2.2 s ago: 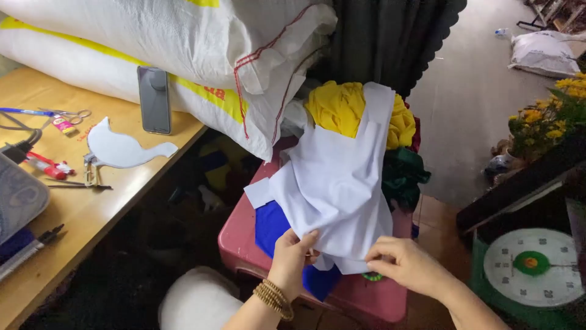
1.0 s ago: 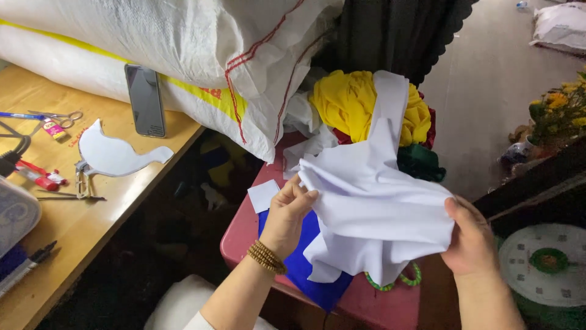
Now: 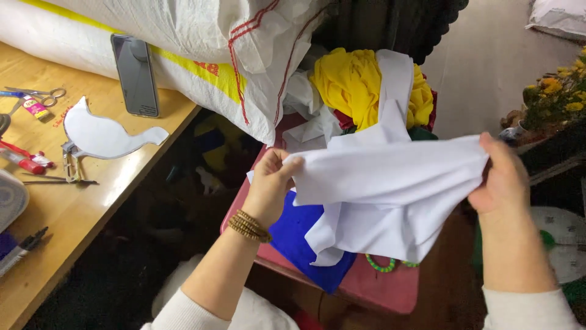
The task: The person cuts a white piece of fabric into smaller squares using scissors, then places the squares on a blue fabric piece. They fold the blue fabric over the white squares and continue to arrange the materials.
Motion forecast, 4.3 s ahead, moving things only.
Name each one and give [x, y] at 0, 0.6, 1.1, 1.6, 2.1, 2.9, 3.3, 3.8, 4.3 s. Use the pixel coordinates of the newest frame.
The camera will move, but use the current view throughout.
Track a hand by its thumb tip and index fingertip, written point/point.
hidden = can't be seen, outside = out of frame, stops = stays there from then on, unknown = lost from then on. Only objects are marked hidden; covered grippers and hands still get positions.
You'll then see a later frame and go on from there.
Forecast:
large white fabric piece: [385, 183] [381, 165] [383, 141] [382, 152] [361, 196] [364, 203] [360, 231] [342, 234] [332, 227]
left hand: [299, 159]/[290, 163] [319, 216]/[308, 222] [287, 225]/[288, 218] [307, 272]/[297, 239] [330, 212]/[327, 203] [314, 195]/[314, 195] [327, 211]/[325, 201] [317, 257]/[308, 255] [272, 196]/[274, 181]
right hand: [483, 137]/[482, 145] [453, 75]/[452, 84] [506, 2]/[517, 13] [466, 113]/[466, 121] [380, 280]/[376, 282] [379, 184]/[373, 166] [357, 254]/[373, 265] [317, 161]/[333, 169] [333, 166]/[316, 158]

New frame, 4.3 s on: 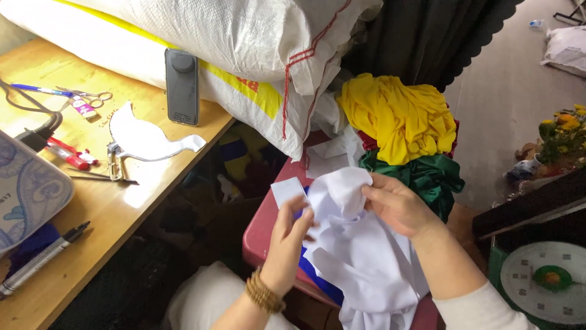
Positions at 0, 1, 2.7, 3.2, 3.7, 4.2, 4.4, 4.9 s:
large white fabric piece: [362, 248] [378, 257] [417, 119] [399, 178] [405, 176] [388, 184] [382, 192] [374, 188]
left hand: [308, 211]/[307, 197] [324, 261]/[327, 260] [306, 188]/[296, 159] [317, 257]/[298, 245] [300, 247]/[312, 241] [273, 244]/[280, 258] [248, 259]/[262, 254] [255, 208]/[246, 203]
right hand: [365, 187]/[349, 179] [444, 240]/[440, 239] [555, 106]/[543, 73] [431, 218]/[420, 182] [351, 223]/[351, 220] [399, 245]/[399, 248] [405, 241]/[398, 237] [382, 212]/[395, 185]

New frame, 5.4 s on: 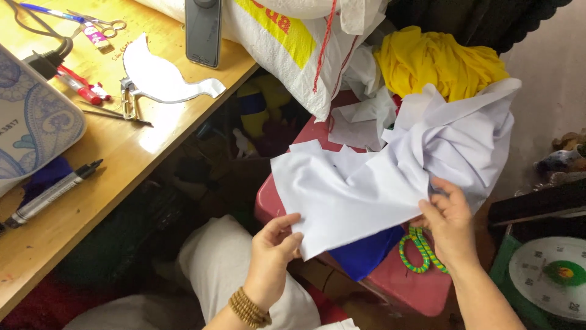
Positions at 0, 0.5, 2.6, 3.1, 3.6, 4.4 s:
large white fabric piece: [398, 170] [394, 180] [384, 180] [385, 180] [398, 162] [386, 192]
left hand: [301, 236]/[300, 217] [304, 254]/[291, 240] unknown
right hand: [422, 202]/[433, 182] [442, 222]/[451, 207] [458, 113]/[461, 119] [440, 94]/[444, 94] [531, 61]/[541, 50] [422, 197]/[410, 189]

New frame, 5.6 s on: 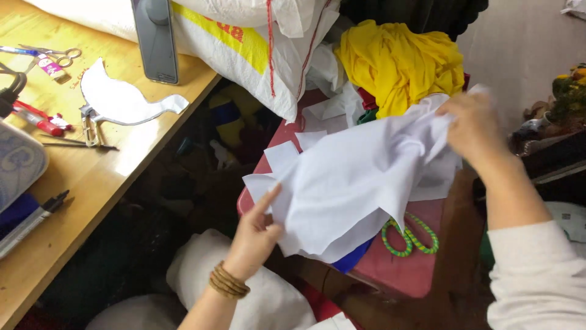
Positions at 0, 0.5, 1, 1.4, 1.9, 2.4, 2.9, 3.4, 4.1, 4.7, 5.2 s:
large white fabric piece: [366, 174] [366, 179] [360, 173] [360, 180] [359, 182] [362, 192] [363, 191] [360, 196] [366, 189] [363, 194] [367, 196]
left hand: [277, 230]/[279, 184] [295, 211]/[296, 196] [285, 214]/[278, 160] [275, 227]/[253, 183] [283, 247]/[275, 242] [301, 285]/[294, 286] [268, 206]/[262, 204] [273, 207]/[270, 206] [271, 204]/[267, 190] [290, 261]/[275, 249] [321, 272]/[310, 267]
right hand: [460, 120]/[439, 115] [376, 237]/[378, 213] [379, 224]/[387, 225] [401, 228]/[408, 230] [389, 230]/[392, 232] [398, 236]/[406, 241] [409, 261]/[416, 261] [335, 165]/[337, 162] [423, 242]/[423, 236] [405, 248]/[408, 224] [413, 233]/[406, 209]

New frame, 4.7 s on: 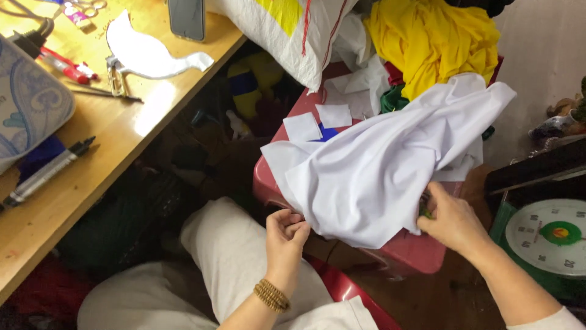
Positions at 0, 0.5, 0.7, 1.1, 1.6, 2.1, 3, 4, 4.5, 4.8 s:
large white fabric piece: [385, 165] [387, 168] [384, 170] [386, 168] [388, 169] [383, 167] [389, 160] [421, 145] [405, 154] [394, 151]
large scissors with green-yellow handles: [427, 205] [427, 205] [427, 205] [427, 205] [443, 213] [457, 201] [525, 246] [464, 259] [419, 239] [437, 214]
left hand: [306, 225]/[291, 214] [334, 239]/[324, 234] [337, 239]/[324, 237] [330, 239]/[325, 240] [344, 238]/[328, 248] [333, 234]/[332, 225] [395, 228]/[371, 226] [337, 140]/[332, 133] [323, 113]/[334, 88] [331, 120]/[331, 89]
right hand: [421, 222]/[425, 200] [431, 208]/[425, 185] [427, 212]/[421, 197] [428, 211]/[430, 188] [429, 212]/[424, 189] [467, 221]/[457, 186] [514, 293]/[510, 273] [461, 287]/[448, 292] [432, 274]/[413, 273] [452, 251]/[423, 255]

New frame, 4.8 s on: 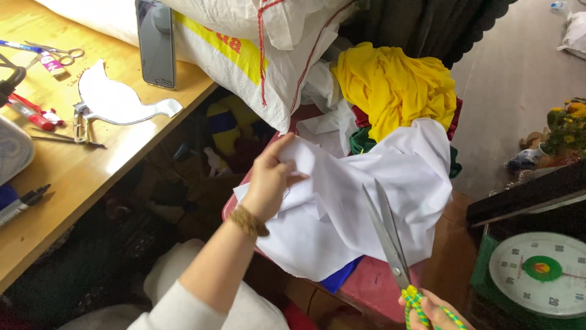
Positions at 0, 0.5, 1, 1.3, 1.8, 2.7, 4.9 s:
large white fabric piece: [357, 197] [350, 211] [348, 209] [346, 208] [352, 207] [356, 211] [356, 210]
large scissors with green-yellow handles: [397, 266] [401, 289] [408, 271] [379, 240] [354, 208] [423, 171] outside
left hand: [293, 168]/[293, 137] [298, 279]/[293, 272] [260, 243]/[254, 250] [302, 309]/[301, 312] [281, 254]/[272, 220] [279, 253]/[250, 208] [315, 285]/[309, 268]
right hand: [425, 298]/[398, 302] outside [404, 323]/[406, 308] [370, 280]/[388, 269] [356, 241]/[368, 226] [434, 204]/[445, 188] outside

